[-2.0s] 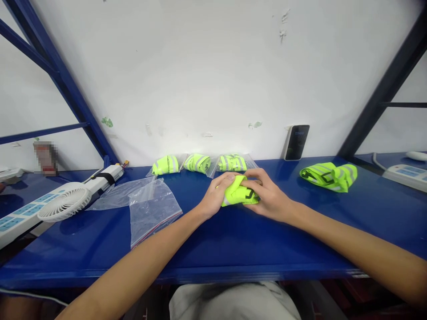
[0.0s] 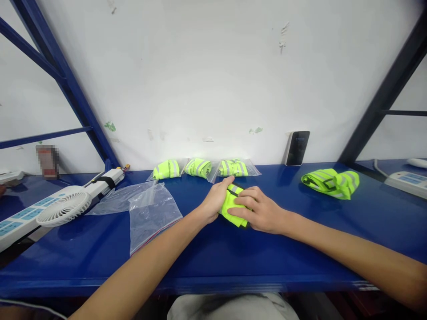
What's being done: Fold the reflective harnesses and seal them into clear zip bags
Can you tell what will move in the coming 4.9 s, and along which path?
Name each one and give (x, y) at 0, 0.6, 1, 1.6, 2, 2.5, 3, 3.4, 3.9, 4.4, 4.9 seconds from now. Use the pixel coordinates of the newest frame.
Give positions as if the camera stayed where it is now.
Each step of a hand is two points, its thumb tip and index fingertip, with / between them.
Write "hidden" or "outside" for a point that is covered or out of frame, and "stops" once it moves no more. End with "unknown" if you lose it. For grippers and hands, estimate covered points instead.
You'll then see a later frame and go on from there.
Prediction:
neon yellow reflective harness: (234, 206) (237, 198) (235, 200) (234, 211) (223, 196) (234, 188) (236, 193) (240, 191) (238, 196) (241, 180) (242, 188)
clear zip bag with red seal line: (153, 215) (153, 215) (153, 215) (153, 215) (153, 215) (153, 215) (153, 215) (153, 215) (186, 201) (209, 192) (207, 187)
left hand: (234, 174)/(238, 187) (228, 174)/(230, 182) (227, 175)/(232, 188) (236, 182)/(235, 195) (222, 168)/(216, 183) (218, 164)/(218, 178) (220, 174)/(225, 184) (197, 179)/(202, 174) (197, 199)/(188, 208) (229, 191)/(230, 190) (224, 182)/(222, 190)
right hand: (242, 209)/(229, 212) (245, 202)/(237, 204) (245, 206)/(236, 201) (244, 209)/(236, 214) (232, 220)/(231, 173) (232, 190)/(234, 169) (227, 200)/(228, 171) (237, 192)/(238, 176) (235, 198)/(236, 184) (238, 183)/(243, 171) (239, 190)/(242, 176)

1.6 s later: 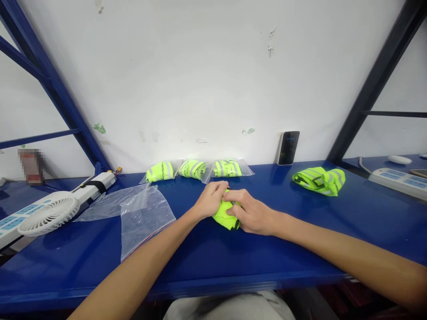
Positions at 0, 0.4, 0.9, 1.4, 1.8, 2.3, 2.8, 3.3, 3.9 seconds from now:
neon yellow reflective harness: (227, 212) (217, 197) (227, 188) (229, 193) (233, 191) (231, 196) (234, 180) (235, 188) (233, 190)
clear zip bag with red seal line: (145, 220) (145, 220) (145, 220) (145, 220) (145, 220) (178, 203) (202, 193) (199, 188) (203, 183)
left hand: (228, 182)/(229, 196) (214, 169)/(209, 184) (210, 165)/(211, 179) (212, 175)/(218, 184) (189, 181)/(194, 176) (190, 201)/(181, 211) (222, 191)/(223, 190) (217, 183)/(215, 191) (226, 191)/(225, 195)
right hand: (236, 209)/(229, 214) (225, 220)/(224, 174) (224, 190)/(227, 170) (220, 201)/(221, 171) (229, 192)/(231, 176) (228, 198)/(229, 185) (231, 184)/(235, 171) (232, 190)/(235, 176) (230, 191)/(232, 178)

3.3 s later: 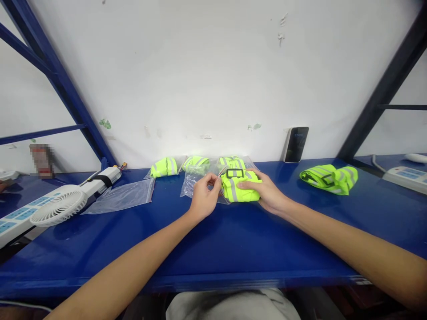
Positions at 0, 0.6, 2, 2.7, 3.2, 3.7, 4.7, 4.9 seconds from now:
neon yellow reflective harness: (240, 185) (237, 186) (224, 189) (202, 190) (210, 187) (211, 187) (216, 226) (218, 227)
clear zip bag with red seal line: (204, 184) (207, 179) (206, 189) (212, 191) (219, 188) (221, 188) (217, 222) (218, 224)
left hand: (221, 179)/(220, 187) (231, 188)/(230, 192) (229, 201)/(232, 174) (236, 198)/(247, 179) (216, 177)/(212, 148) (205, 171)/(208, 165) (225, 183)/(222, 194) (225, 185)/(227, 191)
right hand: (237, 186)/(240, 173) (235, 188)/(237, 175) (231, 192)/(231, 178) (229, 200)/(225, 203) (231, 184)/(229, 187) (234, 184)/(236, 181) (231, 187)/(233, 187) (230, 191)/(231, 190)

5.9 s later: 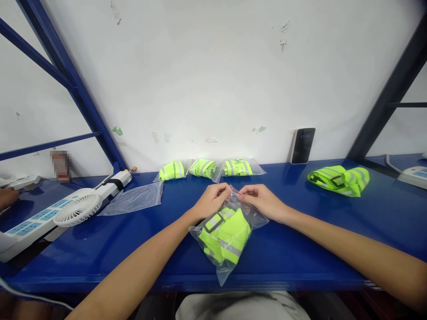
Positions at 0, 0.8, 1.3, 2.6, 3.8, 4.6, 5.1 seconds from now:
left hand: (233, 190)/(230, 201) (237, 193)/(235, 202) (239, 194)/(238, 201) (237, 199)/(236, 202) (236, 197)/(232, 200) (223, 199)/(226, 200) (222, 196)/(222, 200)
right hand: (235, 197)/(238, 201) (236, 196)/(239, 202) (236, 196)/(240, 201) (236, 200)/(241, 205) (239, 199)/(242, 203) (244, 193)/(247, 202) (242, 192)/(242, 197)

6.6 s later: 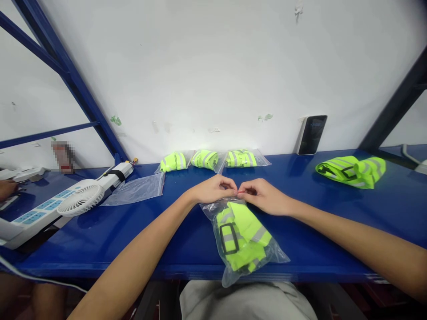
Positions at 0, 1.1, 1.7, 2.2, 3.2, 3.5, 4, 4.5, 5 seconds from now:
neon yellow reflective harness: (243, 236) (254, 236) (263, 166) (230, 148) (232, 145) stops
clear zip bag with red seal line: (242, 234) (250, 230) (247, 149) (227, 139) (245, 135) stops
neon yellow reflective harness: (351, 171) (351, 171) (351, 171) (351, 171) (315, 172) (255, 193) (255, 192) (257, 200) (247, 191)
clear zip bag with red seal line: (136, 189) (136, 189) (136, 189) (136, 189) (174, 192) (186, 193) (176, 196) stops
left hand: (239, 195)/(237, 199) (231, 191)/(226, 195) (162, 179)/(160, 186) (160, 199)/(163, 193) (209, 196)/(210, 200) (242, 197)/(251, 185) (231, 185)/(238, 180) (246, 209)/(251, 185) (225, 171)/(223, 162)
right hand: (238, 195)/(243, 203) (254, 179)/(264, 188) (287, 135)/(293, 143) (256, 140)/(261, 141) (301, 178)/(301, 168) (243, 183)/(243, 182) (256, 177)/(252, 177) (257, 200)/(249, 185) (255, 212)/(253, 203)

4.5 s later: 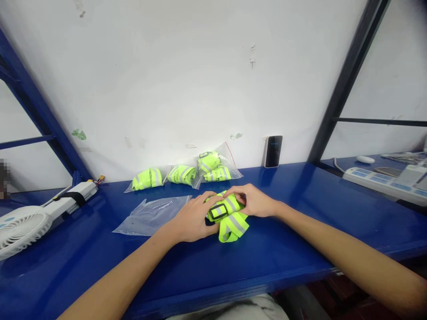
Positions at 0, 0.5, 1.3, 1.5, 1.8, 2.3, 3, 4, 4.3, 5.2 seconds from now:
neon yellow reflective harness: (227, 216) (217, 209) (209, 217) (207, 205) (208, 197) (180, 200) (193, 195) (195, 197) (197, 195) (208, 192)
clear zip bag with red seal line: (152, 216) (152, 216) (152, 216) (147, 230) (154, 234) stops
left hand: (221, 225)/(226, 200) (201, 188)/(200, 179) (202, 196)/(206, 182) (187, 181)/(189, 173) (187, 178)/(190, 175) (168, 160)/(186, 159) (185, 108)/(185, 109) (194, 127)/(195, 129) (192, 125)/(191, 121) (212, 139)/(209, 137)
right hand: (232, 215)/(224, 200) (229, 227)/(229, 218) (221, 239)/(218, 237) (226, 205)/(229, 214) (232, 189)/(222, 183) (195, 166)/(197, 163) (196, 124)/(192, 116) (201, 126)/(201, 126) (206, 141)/(200, 129) (205, 129)/(198, 117)

